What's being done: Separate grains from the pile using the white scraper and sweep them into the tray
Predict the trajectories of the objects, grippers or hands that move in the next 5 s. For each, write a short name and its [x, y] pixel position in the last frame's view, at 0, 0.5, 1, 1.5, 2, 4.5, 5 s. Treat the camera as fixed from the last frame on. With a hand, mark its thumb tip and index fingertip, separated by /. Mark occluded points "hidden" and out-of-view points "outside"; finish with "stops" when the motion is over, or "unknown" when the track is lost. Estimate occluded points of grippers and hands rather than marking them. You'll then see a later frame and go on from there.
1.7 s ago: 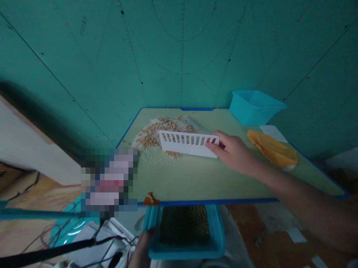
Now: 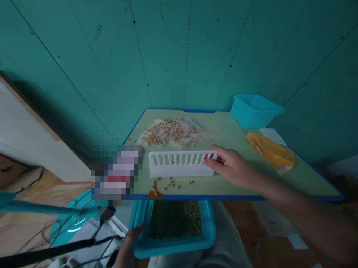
white slotted scraper: [183, 163] [183, 169] [180, 171] [175, 178] [187, 176] [195, 154] [195, 152]
teal tray with beans: [174, 226] [175, 226] [171, 225] [172, 225] [178, 223] [182, 225] [182, 225]
small bunch of yellow beans: [171, 184] [172, 185] [171, 186] [170, 190] [179, 193] hidden hidden
left hand: [141, 222]/[144, 219] [143, 224]/[144, 221] [140, 221]/[139, 221] [139, 221]/[140, 217] [147, 218]/[150, 210] [150, 220]/[148, 222] [154, 221]/[148, 224]
right hand: [204, 162]/[208, 166] [205, 167]/[205, 169] [203, 168]/[204, 170] [198, 170]/[197, 170] [208, 168]/[207, 170] [214, 154]/[213, 156] [214, 154]/[213, 156]

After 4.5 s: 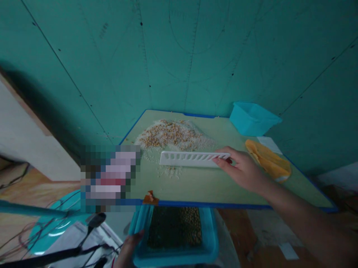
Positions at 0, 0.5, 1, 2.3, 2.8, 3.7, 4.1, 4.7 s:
white slotted scraper: [195, 159] [194, 157] [193, 166] [196, 172] [201, 178] [235, 191] [248, 207] [219, 189]
teal tray with beans: [176, 234] [176, 234] hidden [177, 234] [177, 234] [182, 233] [184, 233] [175, 233]
right hand: [214, 160]/[212, 162] [214, 160]/[213, 162] [214, 165]/[213, 167] [217, 171]/[216, 174] [224, 178]/[221, 180] [261, 195]/[256, 194] [276, 214]/[268, 210] [243, 192]/[238, 191]

